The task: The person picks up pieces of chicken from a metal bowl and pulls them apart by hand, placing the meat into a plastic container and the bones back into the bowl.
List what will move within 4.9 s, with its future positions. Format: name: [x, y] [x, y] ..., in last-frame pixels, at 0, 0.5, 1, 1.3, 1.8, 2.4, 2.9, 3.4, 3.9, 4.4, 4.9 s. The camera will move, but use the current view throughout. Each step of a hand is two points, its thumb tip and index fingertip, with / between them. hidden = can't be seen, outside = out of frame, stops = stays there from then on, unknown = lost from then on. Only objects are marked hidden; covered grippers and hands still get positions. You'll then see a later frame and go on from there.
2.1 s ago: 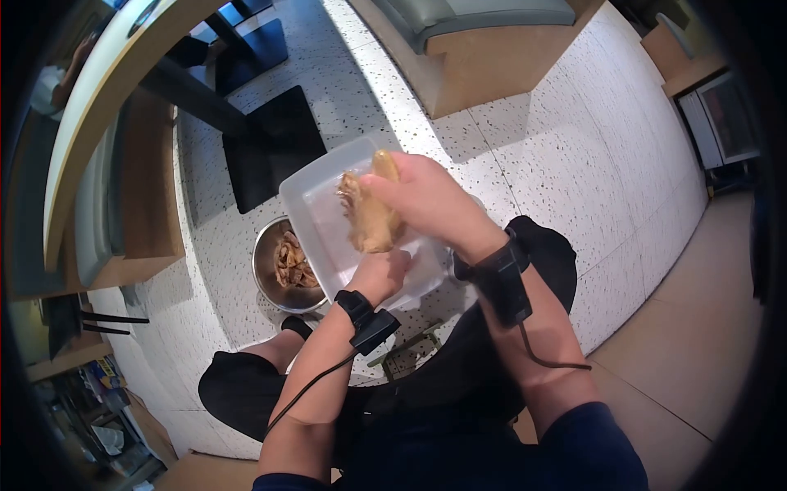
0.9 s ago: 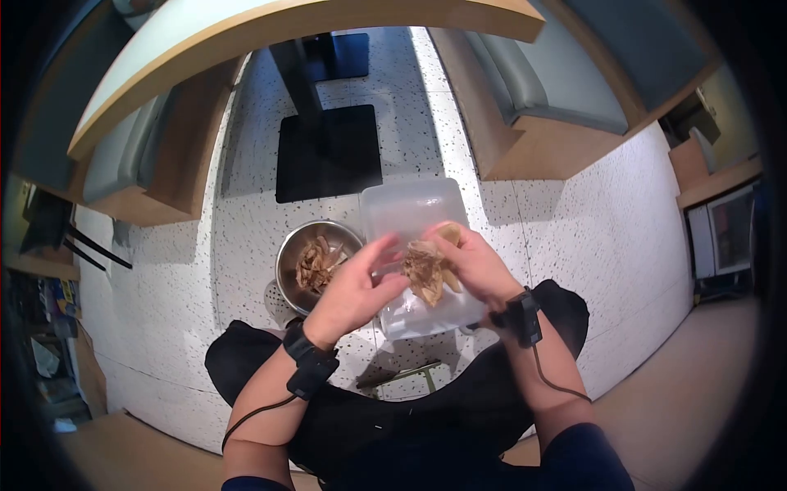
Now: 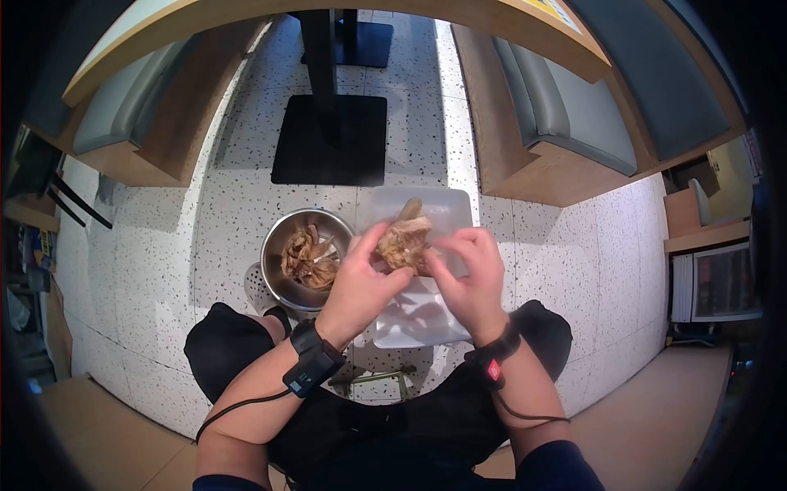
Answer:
large cooked chicken piece: [402, 243] [385, 249] [351, 244] [360, 242] [383, 249] [384, 248] [376, 245] [384, 246] stops
left hand: [407, 272]/[392, 223] [396, 281]/[378, 230] [360, 277]/[343, 224] [350, 270]/[353, 222] [384, 278]/[376, 223] [386, 272]/[386, 231] [385, 266]/[377, 228] [397, 267]/[382, 230] [390, 262]/[381, 227] [390, 266]/[373, 231] [389, 269]/[380, 231]
right hand: [432, 256]/[439, 240] [402, 274]/[405, 264] [388, 261]/[399, 238] [387, 270]/[394, 239] [401, 282]/[411, 242] [406, 286]/[408, 258] [396, 278]/[404, 258] [402, 271]/[411, 259] [402, 268]/[413, 257] [398, 270]/[407, 257] [405, 268]/[411, 265]

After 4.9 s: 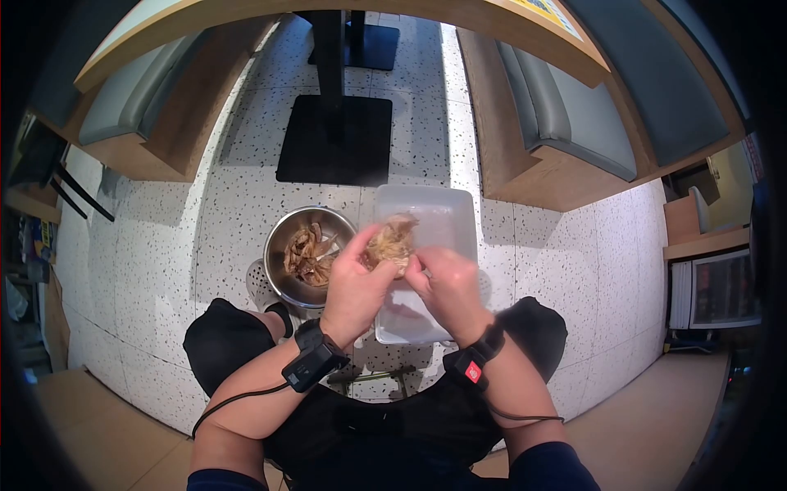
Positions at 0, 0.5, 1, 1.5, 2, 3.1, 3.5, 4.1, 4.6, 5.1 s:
large cooked chicken piece: [389, 243] [391, 241] [390, 238] [381, 234] [258, 194] [335, 237] [401, 258] [406, 269] stops
left hand: [394, 262]/[385, 226] [399, 261]/[388, 223] [396, 255]/[387, 222] [369, 243]/[374, 209] [249, 209]/[252, 179] [325, 257]/[335, 203] [402, 272]/[409, 235] [399, 278]/[416, 252] [402, 281]/[415, 249] [397, 288]/[412, 255]
right hand: [410, 262]/[416, 259] [414, 260]/[417, 256] [414, 254]/[420, 252] [444, 232]/[435, 233] [437, 229]/[428, 224] [371, 233]/[365, 204] [436, 257]/[437, 228] [433, 281]/[434, 262] [424, 275]/[427, 259] [432, 269]/[434, 265]

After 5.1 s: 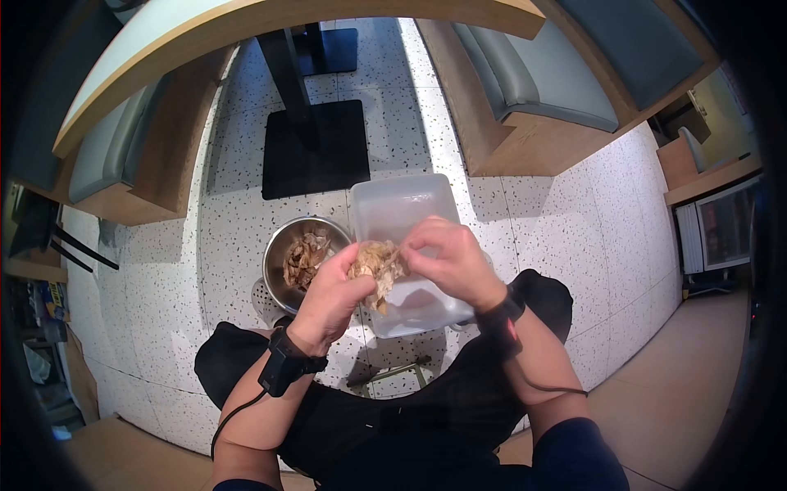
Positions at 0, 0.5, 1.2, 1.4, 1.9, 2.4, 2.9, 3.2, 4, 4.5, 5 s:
large cooked chicken piece: [379, 266] [371, 267] [369, 278] [372, 281] [378, 277] [374, 264] [228, 225] [197, 234] [366, 265] stops
small thin chicken bone scrap: hidden hidden hidden hidden hidden [410, 231] [382, 224] hidden hidden hidden hidden
left hand: [376, 281]/[387, 247] [389, 277]/[388, 258] [383, 292]/[386, 270] [390, 295]/[392, 273] [387, 291]/[388, 266] [380, 282]/[375, 254] [227, 227]/[227, 207] [197, 234]/[197, 216] [387, 291]/[386, 249] [393, 279]/[392, 248] [389, 282]/[388, 252]
right hand: [407, 257]/[409, 253] [397, 270]/[393, 256] [394, 283]/[397, 268] [391, 284]/[391, 268] [399, 261]/[397, 259] [411, 227]/[403, 237] [387, 213]/[376, 217] [284, 252]/[298, 235] [387, 279]/[382, 249] [397, 268]/[389, 243] [390, 268]/[386, 246]

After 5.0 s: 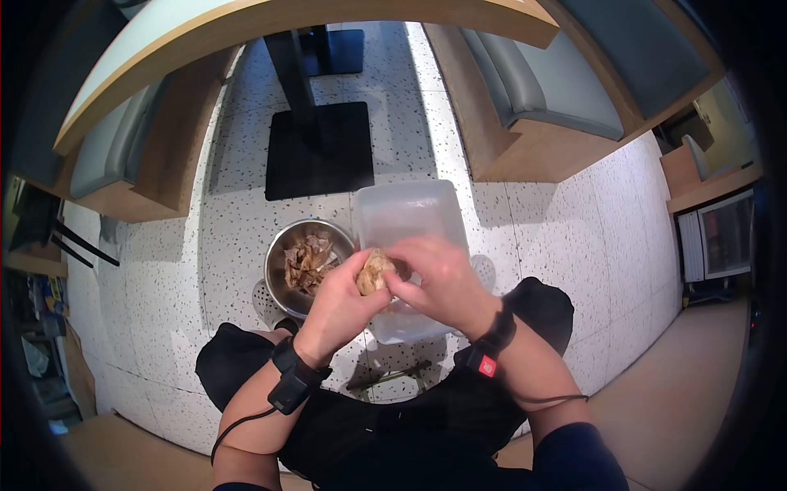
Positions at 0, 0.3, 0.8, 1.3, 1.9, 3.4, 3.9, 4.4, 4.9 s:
large cooked chicken piece: [375, 273] [374, 275] [370, 275] [372, 283] [368, 284] [394, 280] [397, 282] [375, 268] [386, 268]
left hand: [393, 290]/[392, 260] [387, 294]/[386, 259] [380, 294]/[383, 258] [381, 299]/[387, 264] [378, 298]/[380, 259] [394, 304]/[373, 236] [390, 304]/[370, 234] [383, 286]/[349, 220] [383, 286]/[354, 221]
right hand: [395, 277]/[391, 255] [395, 273]/[390, 256] [395, 284]/[383, 257] [396, 287]/[385, 264] [387, 282]/[382, 260] [407, 257]/[402, 250] [406, 260]/[398, 259] [394, 277]/[393, 260] [404, 261]/[404, 243]

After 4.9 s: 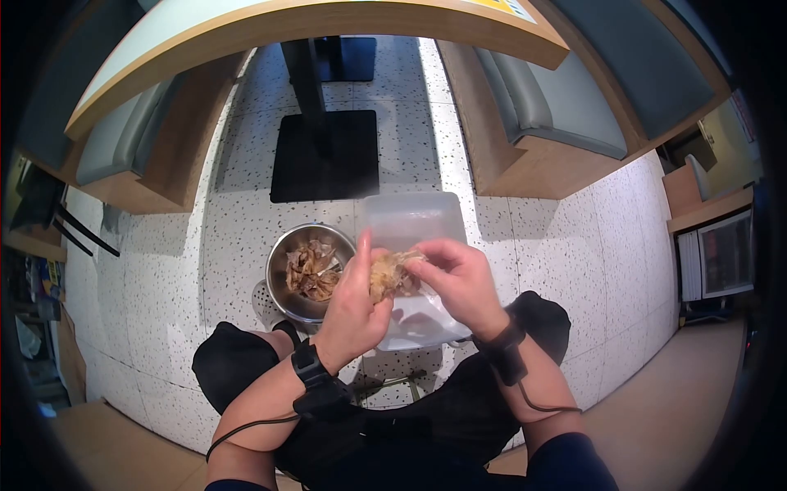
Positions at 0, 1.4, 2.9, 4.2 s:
left hand: [387, 292]/[362, 227] [393, 301]/[388, 247] [395, 297]/[384, 240] [378, 284]/[376, 253]
right hand: [408, 269]/[410, 252] [422, 283]/[414, 251] [424, 269]/[417, 238] [410, 285]/[405, 264]

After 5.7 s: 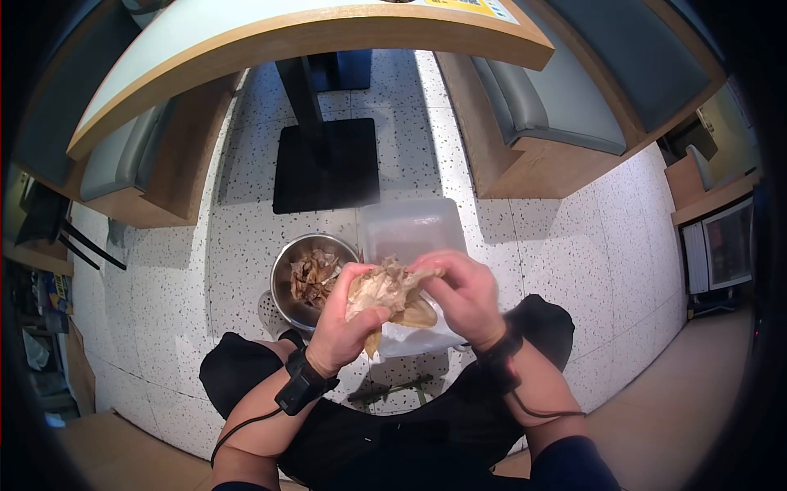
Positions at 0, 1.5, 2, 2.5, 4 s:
large cooked chicken piece: [389, 296] [404, 318] [395, 315] [399, 323] [388, 291]
left hand: [384, 309]/[380, 271] [405, 326]/[397, 291] [394, 325]/[392, 289] [396, 334]/[395, 298] [393, 303]/[385, 273]
right hand: [424, 282]/[418, 271] [425, 296]/[425, 282] [423, 303]/[433, 298] [424, 301]/[437, 303] [407, 289]/[410, 275]

